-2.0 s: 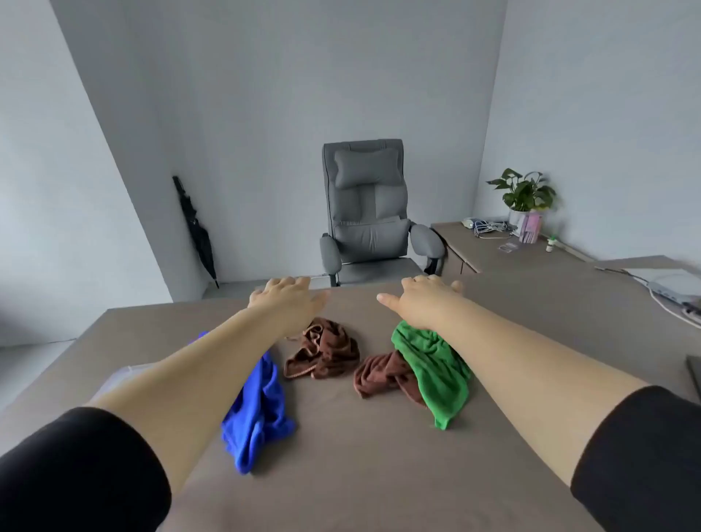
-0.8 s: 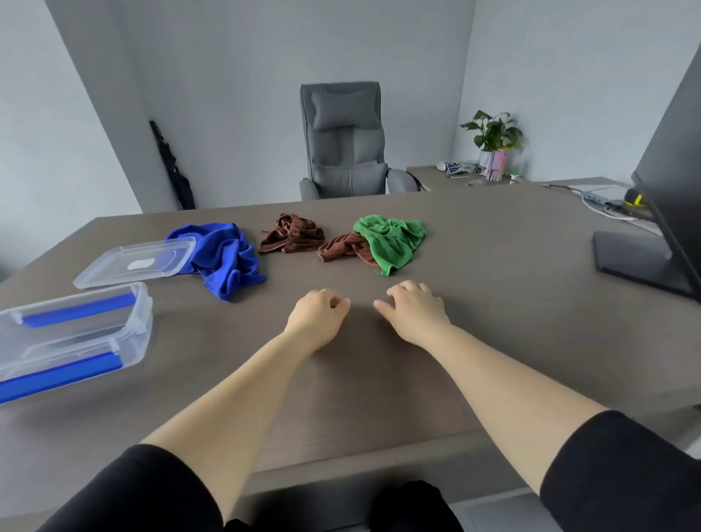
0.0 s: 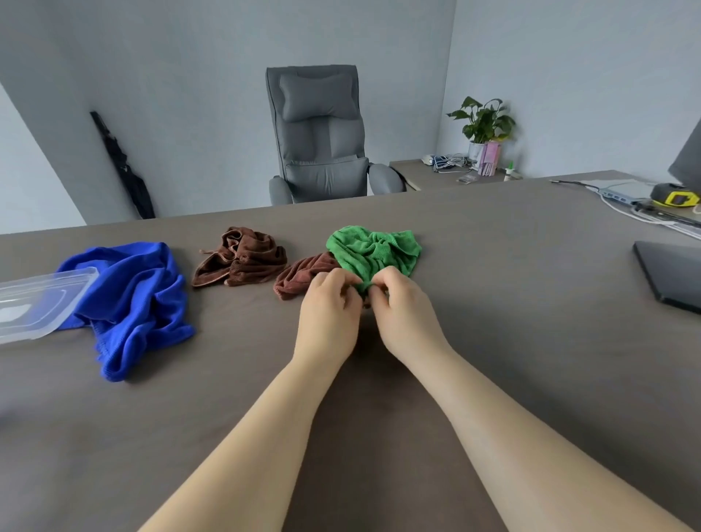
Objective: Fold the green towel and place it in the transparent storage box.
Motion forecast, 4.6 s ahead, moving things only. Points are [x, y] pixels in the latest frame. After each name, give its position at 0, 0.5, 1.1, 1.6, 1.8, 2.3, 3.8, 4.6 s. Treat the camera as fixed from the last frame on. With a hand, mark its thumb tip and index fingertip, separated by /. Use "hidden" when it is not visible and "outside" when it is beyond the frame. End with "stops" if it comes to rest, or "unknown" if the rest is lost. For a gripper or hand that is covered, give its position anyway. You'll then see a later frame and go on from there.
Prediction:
green towel: [373, 252] [373, 259] [386, 281] [383, 239] [377, 212] [349, 199] [169, 393] outside
left hand: [349, 291]/[357, 278] [355, 284]/[362, 282] [349, 289]/[344, 276] [328, 240]/[334, 250] [317, 174]/[311, 182] [131, 33]/[99, 103] outside outside
right hand: [375, 286]/[372, 287] [382, 263]/[389, 269] [408, 249]/[397, 252] [389, 183]/[392, 194] [437, 79]/[435, 110] outside [388, 334]/[371, 319] outside

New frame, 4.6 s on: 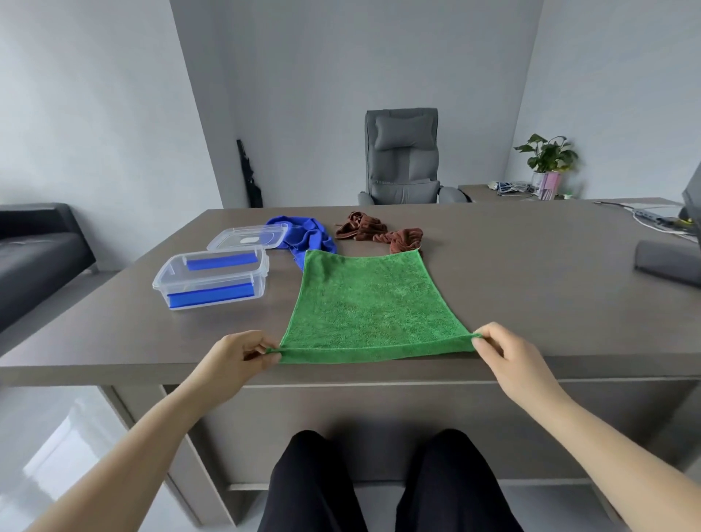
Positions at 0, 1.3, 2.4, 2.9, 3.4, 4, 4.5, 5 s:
green towel: [370, 307] [367, 294] [389, 311] [389, 326] [389, 311] [393, 316] [391, 318] [387, 323]
left hand: [276, 361]/[281, 350] [299, 271]/[288, 277] [333, 280]/[330, 273] [319, 268]/[319, 268] [312, 250]/[312, 252] [308, 321]/[308, 322] [317, 308]/[322, 303] [320, 312]/[318, 294]
right hand: [476, 342]/[476, 349] [431, 276]/[439, 273] [444, 285]/[444, 280] [438, 263]/[437, 263] [458, 242]/[456, 249] [490, 313]/[492, 318] [475, 300]/[463, 298] [456, 303]/[448, 290]

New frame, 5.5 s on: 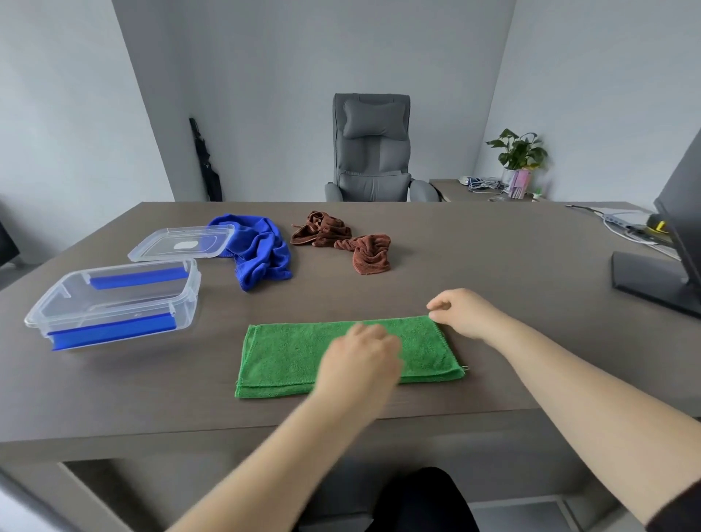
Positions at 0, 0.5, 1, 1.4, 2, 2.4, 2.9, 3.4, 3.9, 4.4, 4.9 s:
green towel: [340, 353] [341, 355] [325, 354] [315, 345] [313, 347] [316, 352] [338, 352] [314, 365] [317, 367] [318, 356] [318, 338]
left hand: [402, 364]/[396, 359] [466, 361]/[465, 350] [406, 338]/[409, 333] [333, 364]/[334, 364] [328, 380]/[330, 366] [403, 423]/[382, 401] [328, 397]/[332, 380] [289, 422]/[291, 408] [296, 429]/[300, 384] [278, 358]/[271, 376] [278, 307]/[267, 335]
right hand: [431, 314]/[427, 311] [427, 318]/[431, 322] [389, 285]/[392, 290] [333, 302]/[339, 303] [331, 307]/[338, 308] [359, 323]/[367, 326] [391, 363]/[402, 374] [337, 403]/[337, 360] [350, 431]/[330, 370] [345, 348]/[348, 348] [338, 303]/[355, 322]

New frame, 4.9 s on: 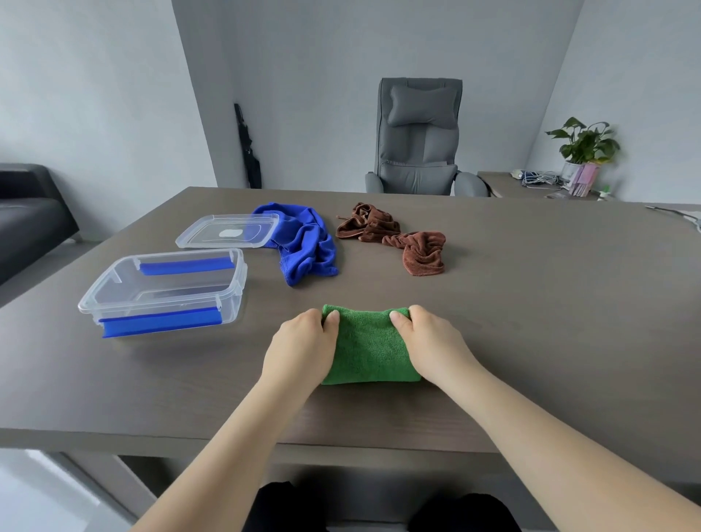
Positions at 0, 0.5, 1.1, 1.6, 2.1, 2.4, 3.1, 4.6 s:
green towel: [369, 346] [369, 352] [369, 346] [357, 331] [272, 310] [247, 313] [238, 337] [240, 312]
transparent storage box with blue latches: [166, 292] [166, 292] [166, 292] [166, 292] [166, 292] [166, 292] [205, 282] [242, 310]
left hand: [330, 309]/[316, 339] [331, 315]/[313, 330] [330, 313]/[324, 323] [307, 289]/[310, 309] [194, 283]/[194, 282] [170, 294]/[171, 289] [159, 307]/[180, 291] [197, 286]/[190, 300]
right hand: [395, 309]/[414, 332] [389, 316]/[412, 323] [401, 310]/[409, 318] [389, 284]/[386, 290] [259, 254]/[270, 262] [218, 261]/[238, 275] [230, 285]/[255, 304] [240, 276]/[251, 273]

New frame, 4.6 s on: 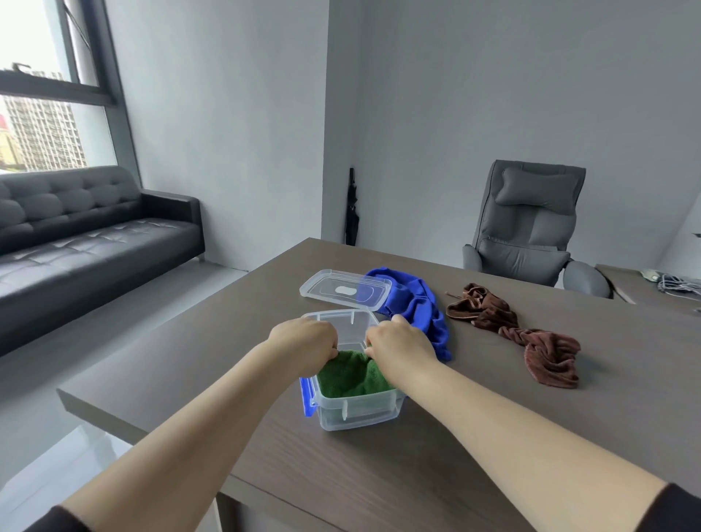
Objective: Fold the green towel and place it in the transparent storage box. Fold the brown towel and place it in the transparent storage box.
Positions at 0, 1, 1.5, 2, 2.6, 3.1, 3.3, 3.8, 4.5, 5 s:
green towel: [353, 376] [357, 387] [322, 378] [310, 366] stops
brown towel: [482, 308] [482, 308] [482, 308] [482, 308] [482, 308] [482, 308] [482, 308] [488, 308] [488, 305] [497, 304]
transparent storage box with blue latches: [350, 373] [351, 374] [328, 365] [320, 350] stops
left hand: [328, 345]/[318, 357] [322, 381]/[320, 369] [290, 361]/[306, 355] [323, 343]/[325, 326] [511, 395]/[514, 398] [502, 354]/[507, 345] [472, 331]/[477, 318] [461, 317]/[460, 315] [469, 274]/[471, 278] [460, 267]/[462, 268]
right hand: [367, 345]/[375, 342] [395, 362]/[385, 368] [363, 370]/[356, 365] [361, 346]/[358, 327] [538, 405]/[531, 400] [537, 360]/[525, 351] [511, 340]/[498, 331] [506, 325]/[512, 326] [522, 320]/[519, 308] [568, 302]/[562, 304]

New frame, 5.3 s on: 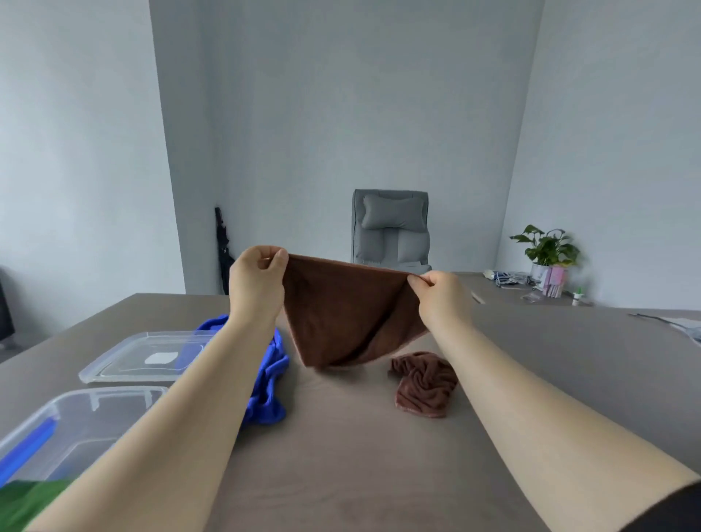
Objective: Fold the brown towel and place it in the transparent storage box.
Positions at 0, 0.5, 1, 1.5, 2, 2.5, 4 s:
brown towel: [348, 310] [377, 395] [370, 316] [374, 479] outside outside outside
left hand: [278, 247]/[284, 252] [256, 189]/[253, 201] [235, 227]/[240, 230] [208, 457]/[212, 472] outside outside [257, 442]/[256, 446]
right hand: [414, 269]/[417, 290] [481, 222]/[506, 241] [491, 230]/[483, 234] [527, 513]/[516, 509] outside outside [478, 445]/[478, 450]

